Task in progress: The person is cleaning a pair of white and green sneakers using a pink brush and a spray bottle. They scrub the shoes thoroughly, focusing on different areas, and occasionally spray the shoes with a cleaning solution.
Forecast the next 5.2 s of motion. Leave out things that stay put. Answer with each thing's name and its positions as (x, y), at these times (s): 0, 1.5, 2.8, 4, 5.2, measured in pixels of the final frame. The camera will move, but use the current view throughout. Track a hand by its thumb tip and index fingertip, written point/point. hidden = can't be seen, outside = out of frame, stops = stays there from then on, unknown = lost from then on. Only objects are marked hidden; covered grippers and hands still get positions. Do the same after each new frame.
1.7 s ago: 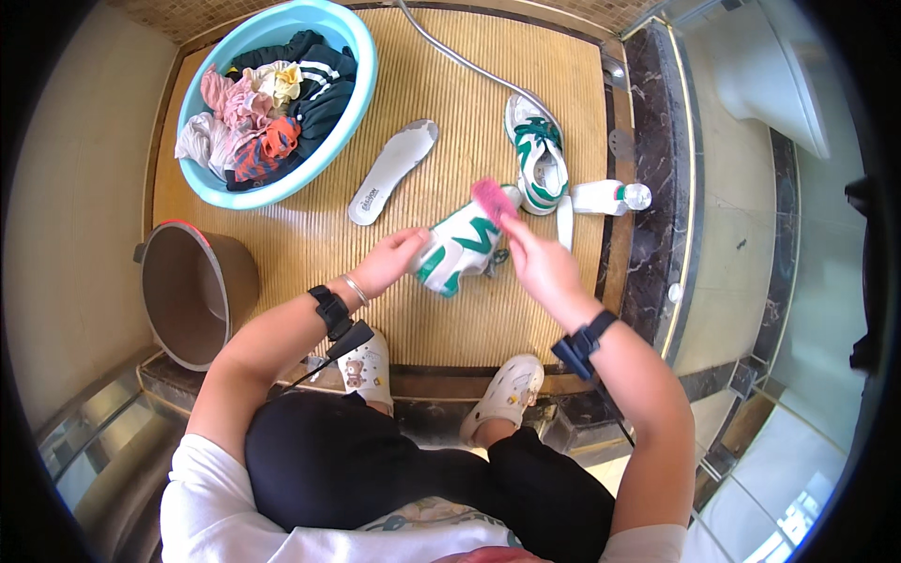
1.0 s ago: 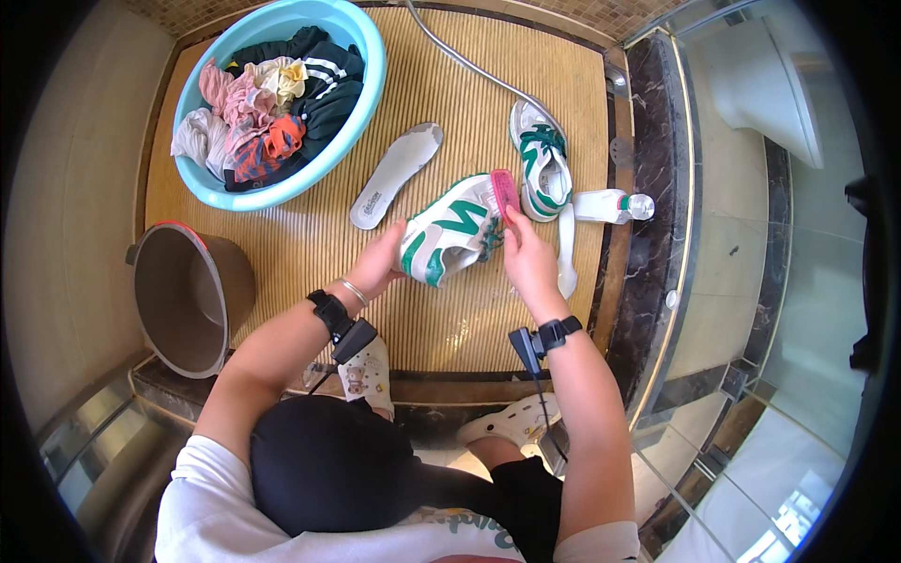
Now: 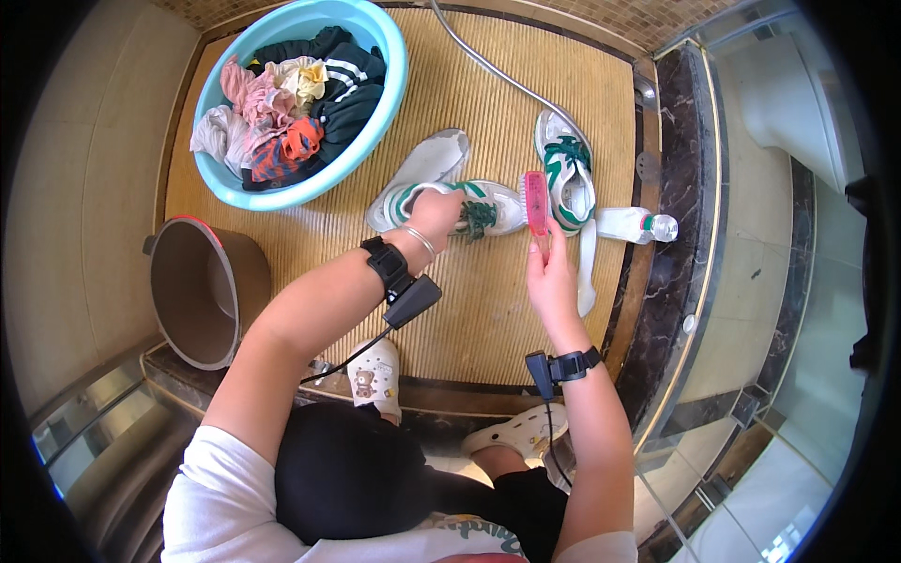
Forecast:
white and green sneaker: (462, 210) (480, 214) (461, 222) (460, 251) (474, 250)
pink scrub brush: (536, 211) (538, 201) (497, 229) (473, 233) (534, 246)
left hand: (463, 193)/(462, 199) (466, 207)/(492, 215) (463, 238)/(468, 234) (463, 229)/(458, 226) (474, 226)/(458, 244)
right hand: (534, 247)/(546, 216) (526, 236)/(532, 207) (504, 274)/(505, 239) (475, 274)/(473, 238) (568, 273)/(589, 258)

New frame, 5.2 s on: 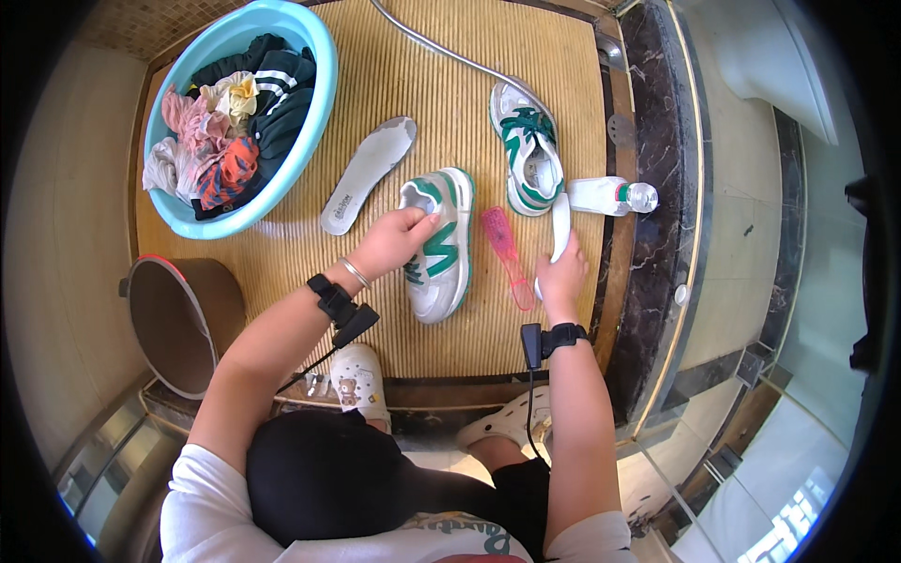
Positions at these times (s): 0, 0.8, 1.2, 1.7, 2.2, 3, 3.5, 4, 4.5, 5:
white and green sneaker: (439, 243) (437, 245) (428, 238) (439, 241) (447, 243) (446, 254) (448, 253) (450, 252) (439, 233) (415, 233)
white handheld shower head: (558, 242) (478, 220) (449, 216) (463, 267) (472, 257) (496, 219) (482, 207) (495, 210) (495, 211) (452, 217)
left hand: (435, 219)/(422, 239) (416, 225)/(432, 231) (408, 224)/(431, 226) (415, 221)/(441, 231) (425, 251)/(439, 240) (441, 274)/(452, 264) (444, 279)/(452, 260) (451, 276)/(449, 261) (420, 252)/(434, 235) (396, 237)/(404, 219)
right hand: (546, 253)/(568, 235) (463, 227)/(487, 207) (432, 221)/(464, 203) (449, 265)/(473, 254) (468, 244)/(489, 236) (491, 206)/(513, 199) (471, 202)/(495, 186) (487, 203)/(507, 189) (489, 207)/(505, 193) (449, 217)/(466, 200)

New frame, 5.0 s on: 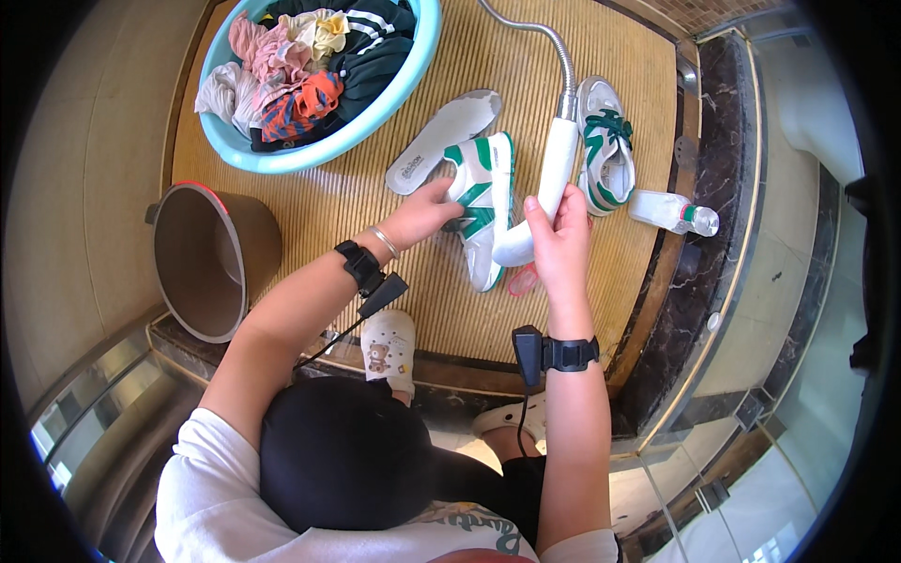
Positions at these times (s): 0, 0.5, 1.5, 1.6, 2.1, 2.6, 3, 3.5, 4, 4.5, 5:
white and green sneaker: (480, 208) (482, 207) (520, 198) (514, 204) (515, 199) (510, 193) (496, 169) (494, 180) (494, 180) (498, 174) (526, 174)
white handheld shower head: (543, 198) (533, 205) (597, 234) (602, 234) (602, 229) (612, 218) (565, 219) (532, 223) (541, 229) (560, 213) (567, 221)
left hand: (462, 209)/(470, 192) (463, 209)/(471, 187) (494, 181)/(508, 185) (488, 186)/(503, 186) (483, 188)/(504, 184) (481, 186)/(498, 177) (481, 177)/(507, 176) (406, 159)/(415, 154) (478, 197)/(484, 200) (488, 180)/(495, 180) (507, 174)/(527, 178)
right hand: (527, 198)/(544, 185) (519, 206)/(535, 193) (583, 230)/(596, 220) (590, 230)/(603, 220) (593, 221)/(603, 213) (612, 207)/(614, 202) (558, 216)/(564, 207) (514, 222)/(529, 213) (525, 224)/(537, 215) (542, 211)/(557, 198) (554, 218)/(567, 207)

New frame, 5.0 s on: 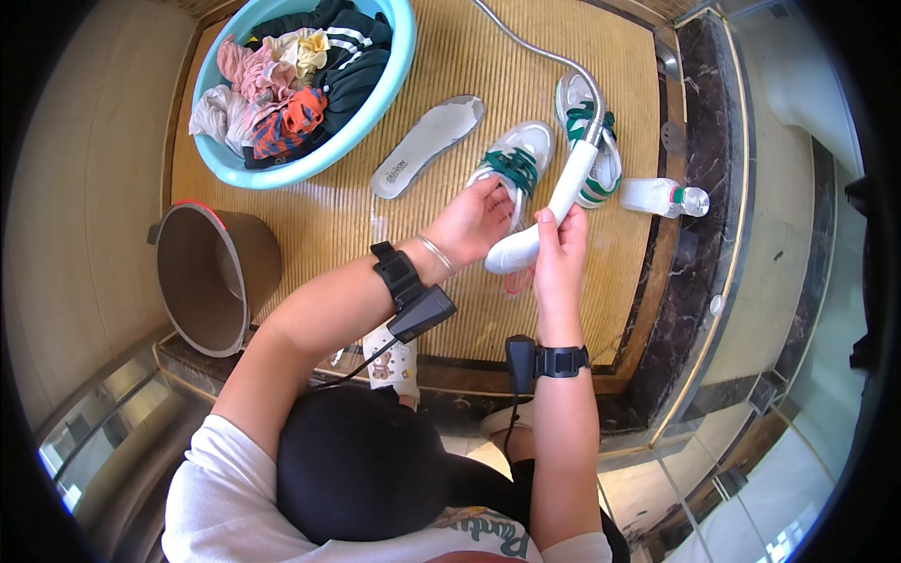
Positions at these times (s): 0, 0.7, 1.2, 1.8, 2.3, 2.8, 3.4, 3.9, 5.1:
white and green sneaker: (510, 172) (497, 160) (497, 163) (494, 169) (491, 182) (489, 182) (484, 183) (485, 185) (491, 187)
pink scrub brush: (522, 277) (522, 277) (522, 277) (533, 230) (509, 198) (506, 191) (493, 221) (506, 221) (505, 196)
white handheld shower head: (552, 213) (602, 238) stops
left hand: (492, 174)/(512, 176) (492, 184)/(500, 179) (485, 199)/(489, 190) (495, 171)/(490, 165) (500, 184)/(495, 182) (501, 177)/(502, 178) (494, 179)/(484, 185) (498, 185)/(509, 175) (508, 186)/(517, 181)
right hand: (542, 212)/(554, 200) (592, 234)/(602, 232) (553, 244)/(572, 235) (537, 275)/(543, 236) (511, 219)/(514, 215) (509, 205)/(508, 194) (503, 237)/(499, 229) (519, 251)/(521, 233) (505, 212)/(506, 208)

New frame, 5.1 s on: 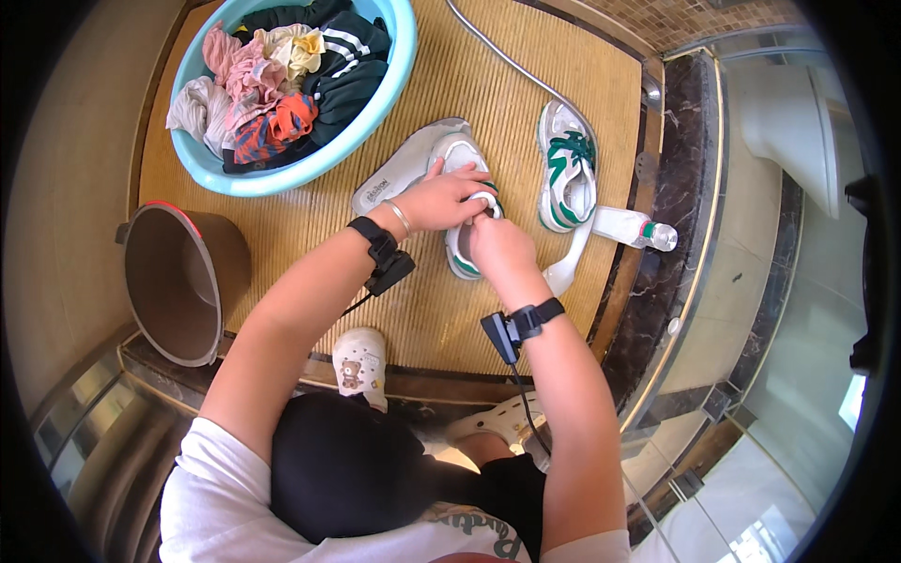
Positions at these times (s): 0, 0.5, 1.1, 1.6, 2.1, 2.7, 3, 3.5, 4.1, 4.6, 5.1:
white and green sneaker: (466, 205) (472, 210) (468, 207) (487, 193) (506, 173) (526, 194) (529, 172) (538, 177) (514, 194) (521, 194) (541, 205)
pink scrub brush: (481, 218) (492, 222) (558, 264) (564, 247) (546, 170) (585, 166) (585, 154) (549, 180) (552, 170) (570, 170) (607, 192)
left hand: (483, 207)/(491, 201) (487, 210)/(493, 200) (484, 284)/(485, 262) (494, 220)/(503, 207) (508, 160)/(529, 158) (527, 178)/(556, 179) (522, 155)/(552, 157) (520, 161)/(563, 164) (492, 165)/(542, 174) (480, 179)/(520, 186) (522, 214)/(536, 194)
right hand: (478, 231)/(478, 226) (495, 239)/(485, 225) (578, 300)/(569, 272) (563, 298)/(565, 262) (532, 231)/(540, 188) (573, 226)/(580, 179) (563, 216)/(570, 168) (542, 241)/(551, 189) (538, 237)/(544, 189) (562, 228)/(567, 187) (594, 258)/(607, 211)

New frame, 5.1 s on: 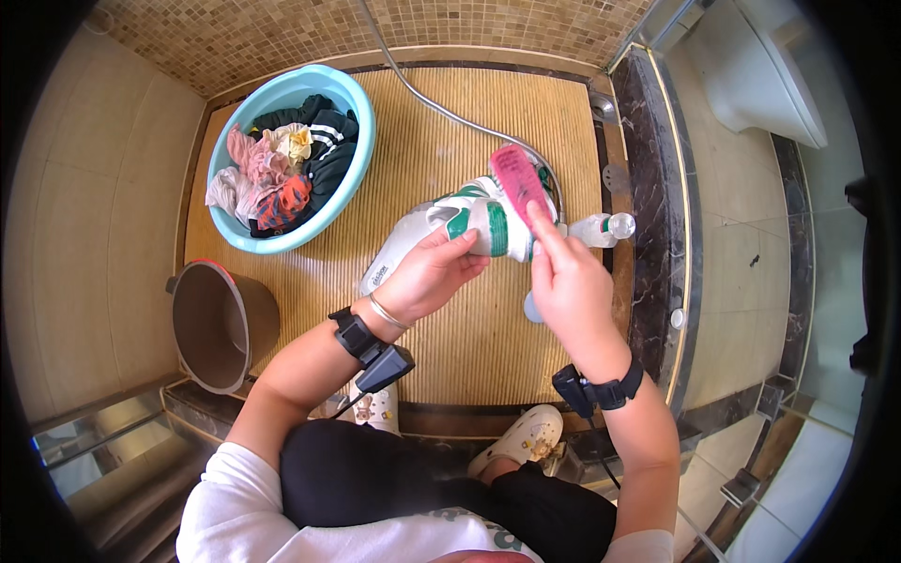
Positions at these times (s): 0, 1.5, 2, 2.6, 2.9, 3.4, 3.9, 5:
white and green sneaker: (486, 222) (421, 259) (416, 253) (424, 259) (426, 257) (425, 261) (430, 270) (457, 261)
pink scrub brush: (527, 191) (452, 273) (426, 298) (450, 282) (438, 275) (433, 285) (488, 229) (484, 229)
left hand: (467, 231)/(482, 215) (379, 268)/(389, 266) (376, 263)/(386, 264) (384, 264)/(400, 264) (385, 263)/(404, 265) (382, 267)/(399, 271) (400, 292)/(405, 295) (424, 245)/(453, 245)
right hand: (539, 253)/(531, 207) (471, 311)/(451, 285) (466, 322)/(441, 300) (471, 322)/(450, 295) (462, 314)/(440, 289) (461, 311)/(442, 287) (495, 263)/(486, 240) (500, 276)/(488, 244)

